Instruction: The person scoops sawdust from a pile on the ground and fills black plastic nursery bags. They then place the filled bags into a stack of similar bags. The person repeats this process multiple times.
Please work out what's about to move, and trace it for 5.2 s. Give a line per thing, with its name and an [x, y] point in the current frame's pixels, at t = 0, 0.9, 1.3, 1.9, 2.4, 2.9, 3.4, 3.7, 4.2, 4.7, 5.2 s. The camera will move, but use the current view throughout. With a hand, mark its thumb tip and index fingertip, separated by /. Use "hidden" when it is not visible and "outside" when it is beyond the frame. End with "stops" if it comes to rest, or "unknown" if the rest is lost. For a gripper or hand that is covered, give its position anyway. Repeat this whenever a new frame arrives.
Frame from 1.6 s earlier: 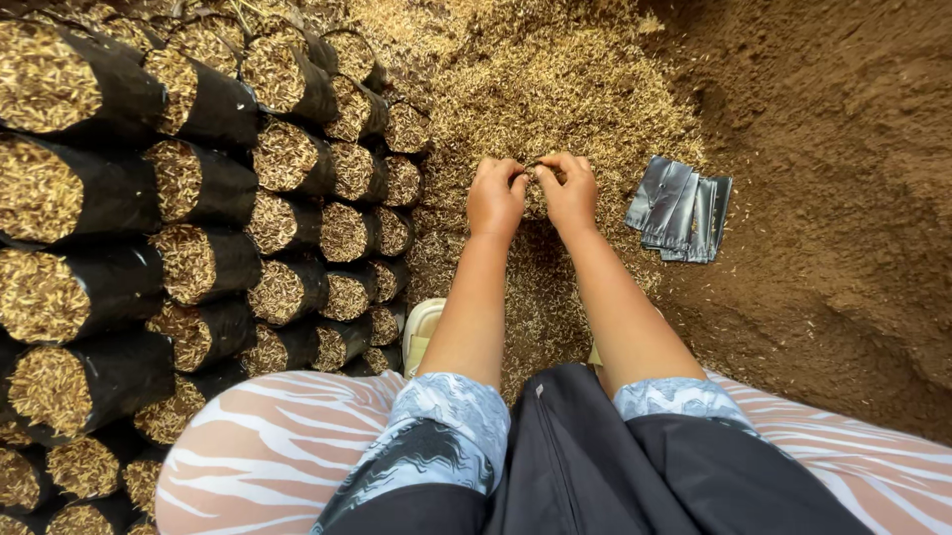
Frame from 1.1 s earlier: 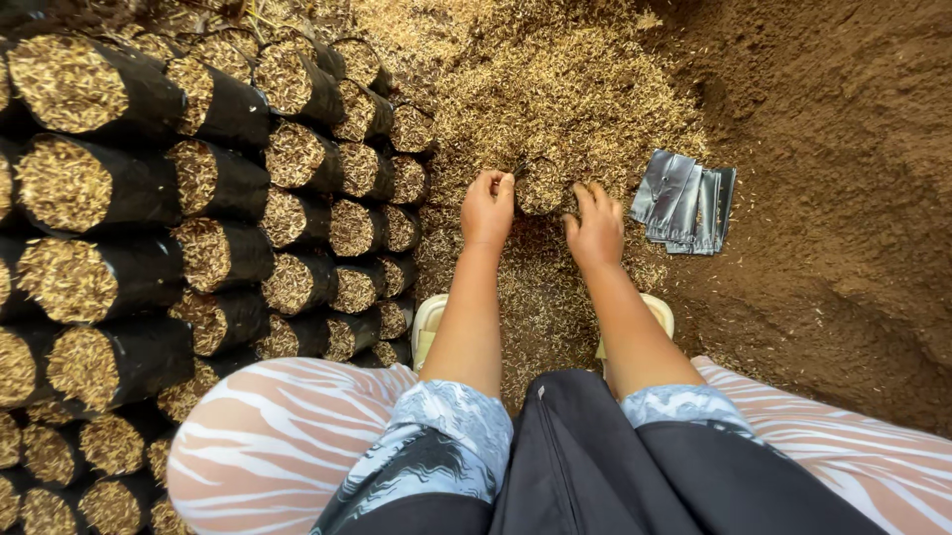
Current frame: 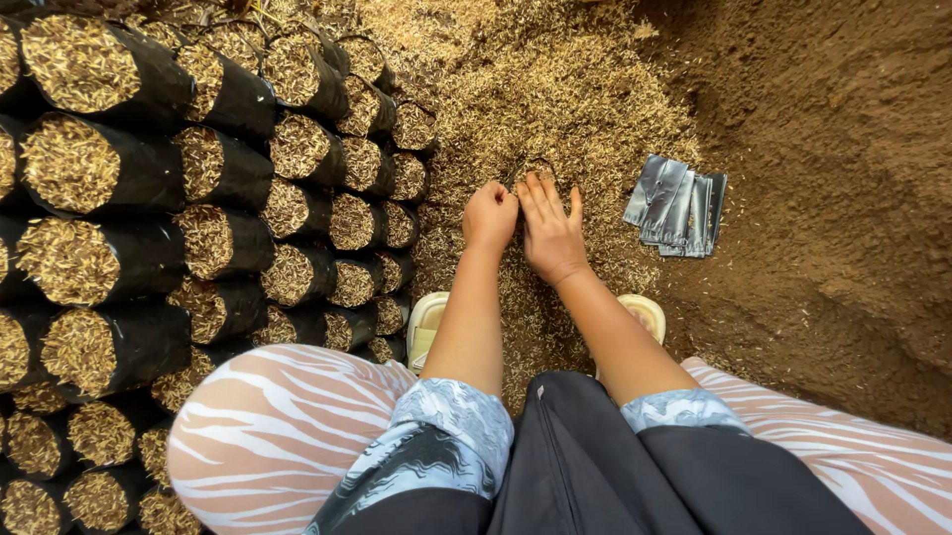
left hand: [510, 197]/[506, 205] [520, 170]/[512, 168] [524, 164]/[520, 162] [533, 197]/[507, 214] [534, 208]/[514, 224] [528, 206]/[514, 222] [518, 205]/[510, 216] [515, 202]/[508, 211] [525, 172]/[515, 170] [525, 190]/[508, 206] [533, 188]/[520, 201]
right hand: [529, 222]/[522, 184] [542, 166]/[552, 158] [535, 163]/[541, 158] [542, 196]/[560, 188] [576, 185]/[584, 176] [579, 200]/[578, 196] [540, 196]/[532, 169] [539, 233]/[524, 183] [535, 168]/[539, 156] [536, 192]/[565, 171] [564, 180]/[574, 185]

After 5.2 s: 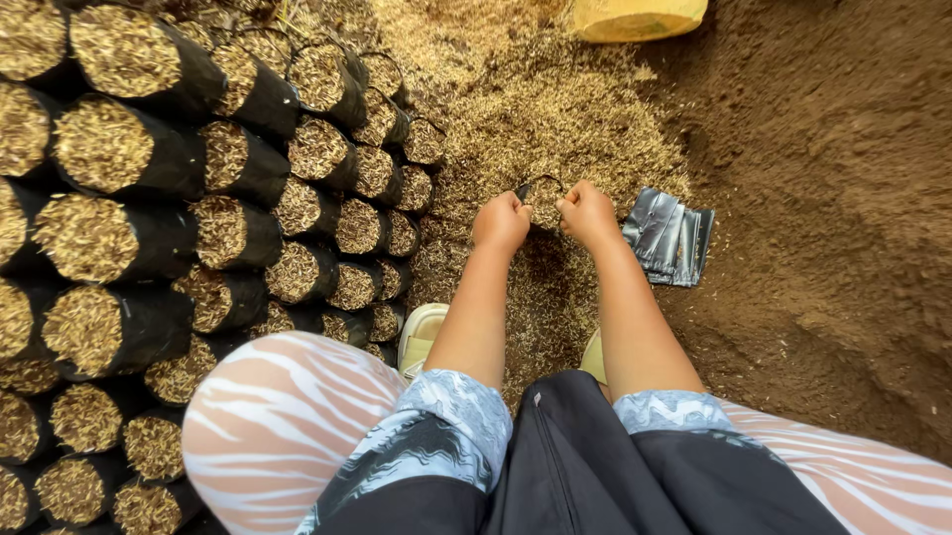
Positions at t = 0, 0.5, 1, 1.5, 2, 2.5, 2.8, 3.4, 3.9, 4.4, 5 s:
black nursery bag filled with sawdust: [543, 208] [480, 96] outside outside outside outside stops
empty black plastic nursery bag: hidden hidden hidden hidden hidden hidden hidden [650, 198] [643, 184] [548, 129] [544, 176]
left hand: [529, 208]/[516, 219] [448, 82]/[437, 113] outside outside outside outside [539, 157]/[518, 149] [645, 205]/[618, 182] [606, 193]/[581, 175] [542, 141]/[530, 144] [537, 172]/[514, 180]
right hand: [559, 202]/[568, 207] [513, 69]/[527, 76] outside outside outside [86, 117]/[101, 100] [533, 101]/[543, 96] [630, 216]/[635, 204] [635, 197]/[641, 195] [561, 180]/[561, 166] [557, 163]/[549, 170]

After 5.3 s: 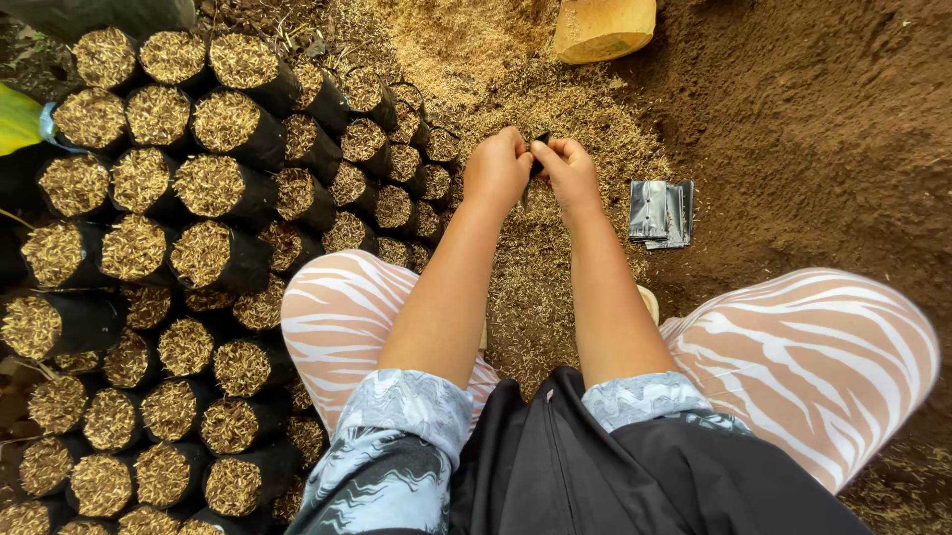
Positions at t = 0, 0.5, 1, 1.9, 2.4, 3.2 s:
empty black plastic nursery bag: [537, 153] [538, 157] [535, 142] [524, 172] [533, 150] [524, 149]
left hand: [530, 154]/[516, 155] [524, 167]/[518, 152] [534, 137]/[528, 143] [517, 144]/[515, 143] [515, 128]/[511, 127] [498, 155]/[496, 130]

